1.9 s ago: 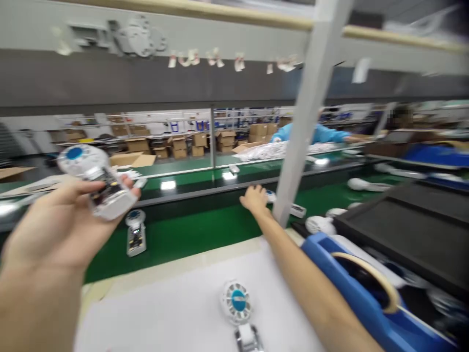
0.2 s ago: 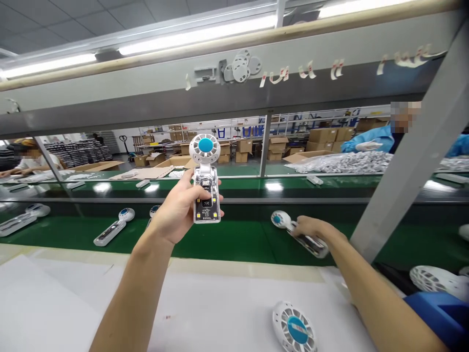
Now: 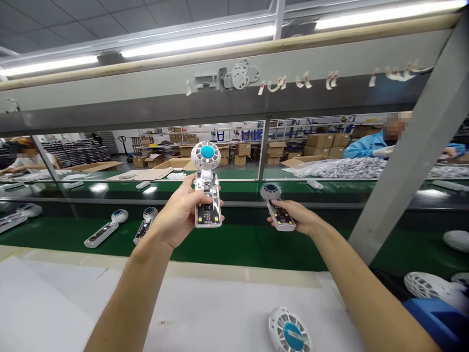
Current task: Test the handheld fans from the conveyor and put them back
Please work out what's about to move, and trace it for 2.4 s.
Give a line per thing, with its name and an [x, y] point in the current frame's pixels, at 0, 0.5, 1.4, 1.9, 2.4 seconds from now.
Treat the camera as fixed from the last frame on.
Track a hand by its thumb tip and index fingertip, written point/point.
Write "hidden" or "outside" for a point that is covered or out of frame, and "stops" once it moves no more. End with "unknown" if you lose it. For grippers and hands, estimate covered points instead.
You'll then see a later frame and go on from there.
white handheld fan with teal hub: [207, 186] [219, 187] [222, 183] [218, 182] [218, 182]
white handheld fan with teal hub: [277, 207] [268, 186] [262, 184] stops
left hand: [215, 197]/[212, 175] [229, 204]/[220, 177] [234, 204]/[222, 171] [232, 202]/[219, 172] [232, 199]/[221, 174]
right hand: [271, 205]/[271, 208] [267, 198]/[263, 174] [259, 205]/[256, 168] stops

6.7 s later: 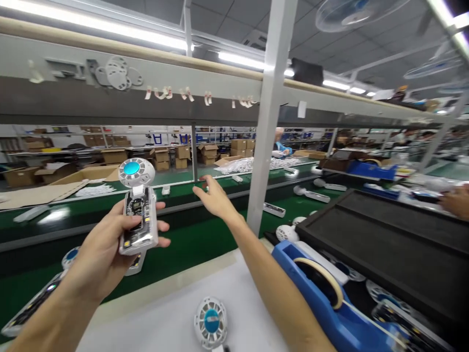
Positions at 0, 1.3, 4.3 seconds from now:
white handheld fan with teal hub: [271, 208] [271, 208] [205, 165]
left hand: [149, 218]/[149, 200] [145, 219]/[134, 184] unknown

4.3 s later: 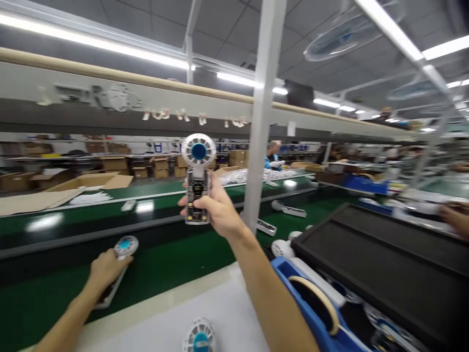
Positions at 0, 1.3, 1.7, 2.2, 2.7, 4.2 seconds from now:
white handheld fan with teal hub: [198, 180] [176, 186] [176, 186] [174, 206] [172, 218] [169, 245]
white handheld fan with teal hub: [264, 227] [264, 227] [264, 227] [264, 227] [264, 227] [97, 271]
right hand: [193, 202]/[196, 171] [181, 204]/[184, 173] [185, 193]/[186, 176] unknown

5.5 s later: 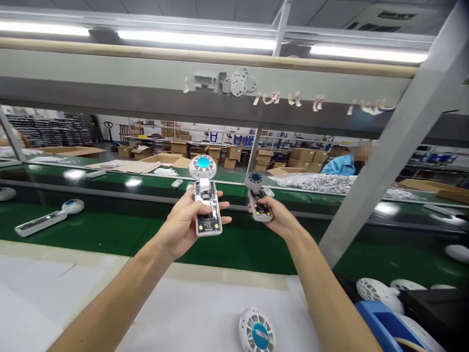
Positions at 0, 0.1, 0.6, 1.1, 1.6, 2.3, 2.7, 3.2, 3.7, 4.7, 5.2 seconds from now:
white handheld fan with teal hub: [206, 196] [202, 193] [192, 188] [192, 187] [188, 191] [180, 192] [178, 194] [179, 195] [181, 196] hidden [133, 191]
white handheld fan with teal hub: [258, 198] [257, 194] [236, 186] [228, 188] [224, 191] [228, 192] [225, 193] [228, 194] [229, 195] [240, 221] [255, 208]
left hand: [212, 208]/[213, 187] [212, 209]/[211, 185] [214, 211]/[208, 183] [214, 213]/[207, 182] [212, 216]/[208, 184] [210, 212]/[208, 185] [211, 211]/[208, 186] [212, 215]/[207, 186] [212, 215]/[206, 186] [217, 201]/[208, 200] [173, 179]/[169, 186]
right hand: [256, 203]/[252, 203] [257, 202]/[253, 196] [245, 207]/[248, 181] [237, 211]/[240, 181] [237, 213]/[238, 183] [239, 210]/[238, 188] [239, 210]/[239, 189] [239, 211]/[238, 188] [238, 212]/[236, 187] [244, 202]/[250, 203] unknown

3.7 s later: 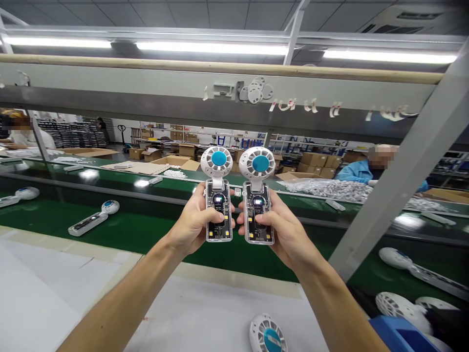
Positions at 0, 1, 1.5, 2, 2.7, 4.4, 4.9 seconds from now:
white handheld fan with teal hub: [218, 195] [201, 209] [164, 190] [187, 217] [202, 235] [143, 223] [143, 223]
white handheld fan with teal hub: [258, 196] [273, 220] [272, 211] [271, 207] [253, 241] [183, 224] [183, 224]
white handheld fan with teal hub: [421, 272] [421, 272] [421, 272] [421, 272] [421, 272] [286, 250] [231, 227]
left hand: [228, 216]/[220, 188] [232, 203]/[222, 201] [190, 181]/[186, 186] unknown
right hand: [252, 214]/[250, 190] [259, 205]/[264, 206] unknown

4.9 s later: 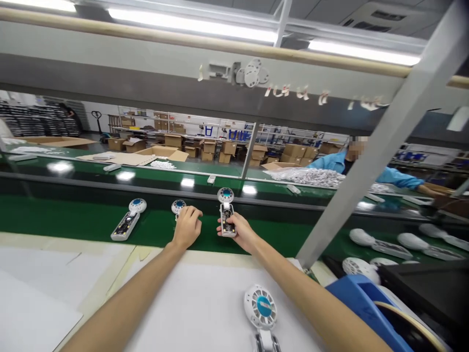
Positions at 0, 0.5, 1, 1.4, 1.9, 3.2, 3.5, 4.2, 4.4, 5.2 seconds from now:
white handheld fan with teal hub: [227, 212] [221, 222] [219, 220] [217, 221] [218, 222] hidden hidden [219, 224] [214, 227] [192, 224]
white handheld fan with teal hub: [380, 244] [380, 244] [380, 244] [380, 244] [380, 244] [380, 244] [380, 244] [380, 244] [380, 244] [256, 226]
left hand: [195, 218]/[202, 218] [220, 233]/[217, 217] [227, 257]/[222, 216] [226, 254]/[219, 216] [226, 254]/[221, 218] [219, 232]/[220, 227] [220, 237]/[221, 232] [223, 249]/[228, 236] [221, 248]/[223, 238] [214, 239]/[217, 238]
right hand: [226, 221]/[225, 215] [218, 235]/[220, 224] [220, 236]/[218, 221] [219, 240]/[216, 222] [218, 235]/[217, 223] unknown

